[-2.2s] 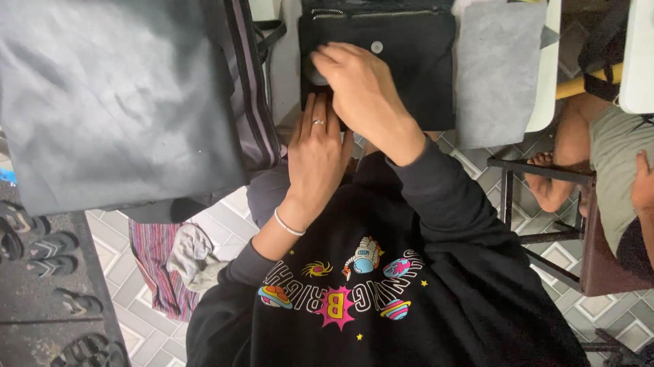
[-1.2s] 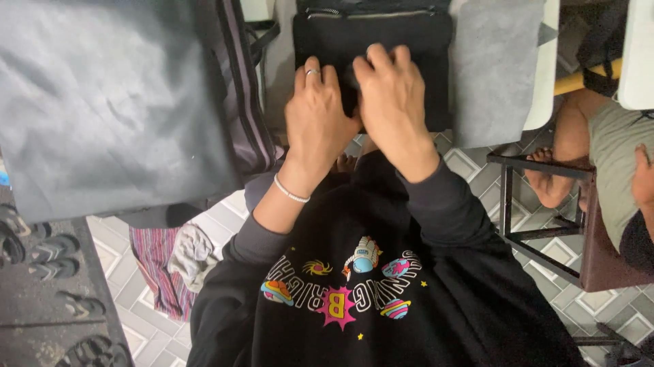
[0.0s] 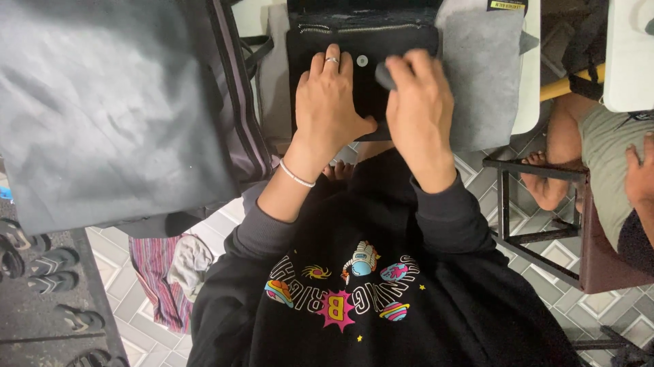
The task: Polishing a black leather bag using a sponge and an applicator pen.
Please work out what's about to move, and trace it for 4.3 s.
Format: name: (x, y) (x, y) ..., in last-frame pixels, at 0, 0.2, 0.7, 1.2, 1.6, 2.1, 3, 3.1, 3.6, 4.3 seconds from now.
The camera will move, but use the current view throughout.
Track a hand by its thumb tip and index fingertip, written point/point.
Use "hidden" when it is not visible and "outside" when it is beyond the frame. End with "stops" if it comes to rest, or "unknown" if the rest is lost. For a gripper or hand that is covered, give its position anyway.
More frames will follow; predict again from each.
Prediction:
round dark gray sponge: (391, 73) (387, 69) (400, 92) (407, 68) (407, 66) (401, 97) (403, 75) (402, 93) (399, 113) (306, 66)
left hand: (370, 119)/(345, 61) (375, 115)/(345, 63) (372, 114)/(345, 63) (388, 104)/(396, 43) (399, 122)/(393, 41) (397, 121)/(390, 42) (393, 138)/(396, 46) (388, 120)/(398, 46) (373, 80)/(386, 39) (317, 129)/(297, 101)
right hand: (407, 88)/(390, 64) (401, 78)/(388, 55) (419, 109)/(397, 76) (404, 80)/(400, 52) (430, 88)/(409, 47) (409, 119)/(403, 77) (408, 90)/(406, 55) (411, 112)/(405, 76) (406, 125)/(396, 98) (326, 73)/(302, 52)

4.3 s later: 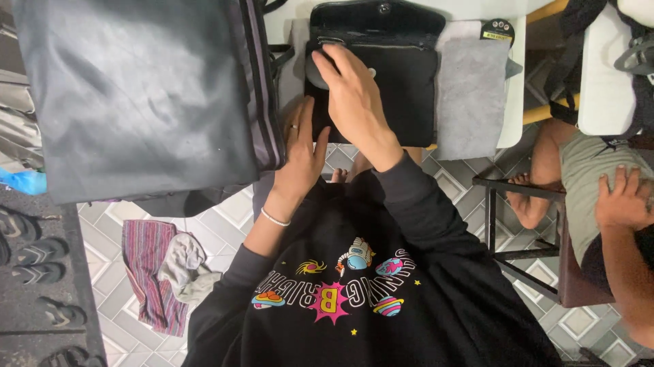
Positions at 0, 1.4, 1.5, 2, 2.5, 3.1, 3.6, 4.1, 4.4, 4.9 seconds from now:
round dark gray sponge: (322, 69) (314, 140) (321, 149) (330, 126) (331, 135) (337, 143) (347, 145) (354, 141) (362, 128) (365, 127)
left hand: (327, 127)/(311, 100) (305, 143)/(305, 141) (306, 144)/(306, 138) (304, 136)/(336, 130) (304, 129)/(346, 139) (304, 119)/(345, 122) (310, 118)/(352, 117) (319, 119)/(347, 119) (310, 114)/(354, 111) (305, 113)/(355, 112)
right hand: (338, 78)/(319, 56) (316, 148)/(306, 133) (330, 148)/(311, 137) (343, 136)/(319, 120) (345, 145)/(322, 127) (356, 150)/(329, 137) (363, 151)/(337, 139) (372, 152)/(344, 137) (379, 141)/(354, 119) (383, 138)/(357, 118)

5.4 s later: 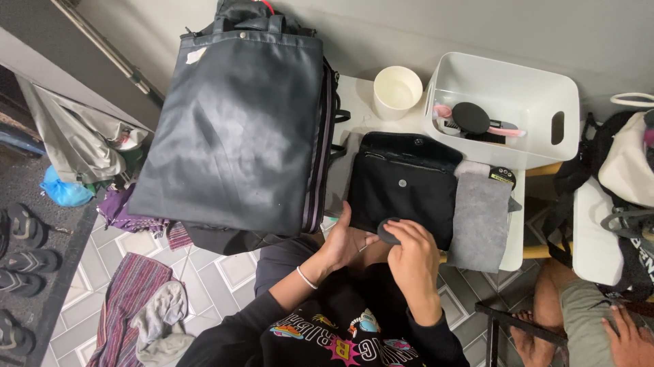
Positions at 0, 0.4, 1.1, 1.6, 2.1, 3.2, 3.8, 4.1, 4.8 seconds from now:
round dark gray sponge: (391, 231) (371, 228) (392, 227) (385, 224) (388, 219) (376, 213) (362, 224) (380, 226) (376, 226)
left hand: (346, 203)/(379, 214) (344, 203)/(377, 216) (348, 199)/(378, 214) (348, 203)/(373, 214) (348, 198)/(379, 209) (350, 202)/(381, 207) (346, 200)/(375, 211) (345, 200)/(379, 205) (358, 203)/(361, 207)
right hand: (406, 241)/(384, 225) (383, 237)/(364, 221) (406, 237)/(386, 222) (401, 237)/(380, 220) (403, 231)/(383, 213) (388, 222)/(375, 203) (378, 234)/(356, 221) (395, 232)/(374, 219) (395, 239)/(372, 223)

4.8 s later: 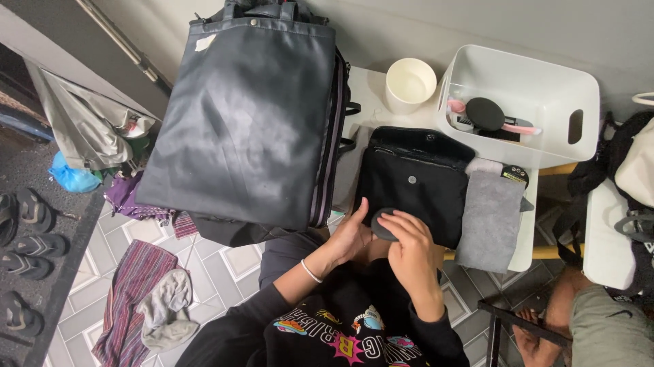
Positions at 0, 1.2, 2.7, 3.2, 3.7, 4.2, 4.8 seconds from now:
round dark gray sponge: (384, 224) (380, 218) (406, 224) (401, 227) (400, 225) (405, 238) (419, 228)
left hand: (366, 200)/(369, 204) (362, 198)/(373, 204) (381, 213)/(397, 219) (382, 211)/(398, 217) (379, 210)/(404, 216) (379, 205)/(411, 225) (389, 209)/(411, 223)
right hand: (404, 238)/(380, 221) (399, 230)/(375, 212) (421, 232)/(404, 217) (415, 234)/(400, 218) (416, 238)/(398, 219) (424, 252)/(404, 232) (435, 244)/(422, 222)

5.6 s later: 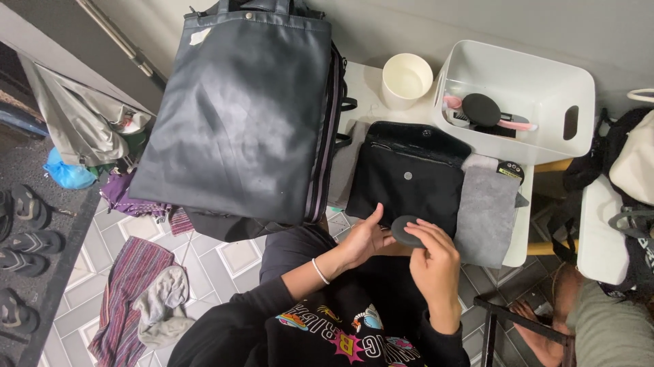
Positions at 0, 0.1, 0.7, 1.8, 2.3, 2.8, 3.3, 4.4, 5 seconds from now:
round dark gray sponge: (406, 230) (415, 223) (409, 227) (405, 227) (422, 235) (426, 229) (430, 227) (419, 223) (424, 198)
left hand: (382, 203)/(405, 220) (382, 203)/(404, 219) (382, 202)/(404, 219) (382, 202)/(405, 219) (380, 200)/(403, 213) (380, 201)/(405, 213) (379, 200)/(405, 210) (394, 233)/(398, 251) (407, 180)/(419, 162)
right hand: (428, 244)/(407, 226) (435, 237)/(417, 218) (423, 238)/(407, 216) (422, 236)/(405, 217) (437, 247)/(421, 226) (439, 244)/(426, 221) (441, 244)/(428, 220) (427, 238)/(420, 214) (425, 206)/(422, 189)

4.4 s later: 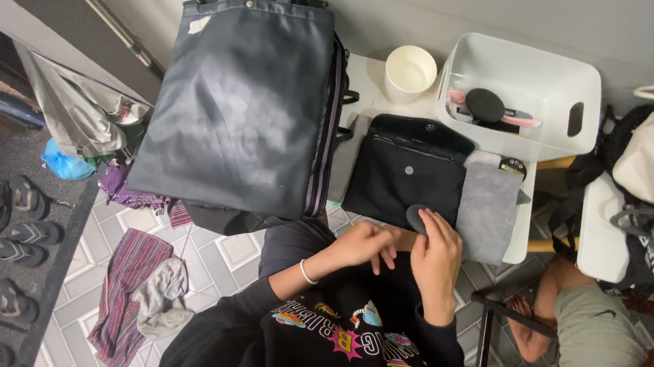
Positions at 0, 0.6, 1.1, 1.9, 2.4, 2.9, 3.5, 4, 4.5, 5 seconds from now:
round dark gray sponge: (419, 219) (424, 194) (442, 181) (421, 200) (370, 163) (370, 152) (419, 190) (418, 221) (428, 220) (405, 225)
left hand: (394, 230)/(398, 248) (408, 176)/(420, 158) (412, 187)/(422, 165) (390, 204)/(378, 164) (377, 206)/(349, 168) (377, 208)/(347, 168) (384, 202)/(367, 165) (406, 198)/(401, 165) (406, 196)/(402, 165) (394, 178)/(402, 163)
right hand: (427, 235)/(420, 211) (425, 202)/(423, 185) (438, 197)/(445, 173) (422, 213)/(423, 191) (374, 173)/(368, 155) (377, 164)/(368, 146) (432, 201)/(417, 181) (426, 230)/(414, 211) (429, 230)/(432, 210) (399, 237)/(401, 214)

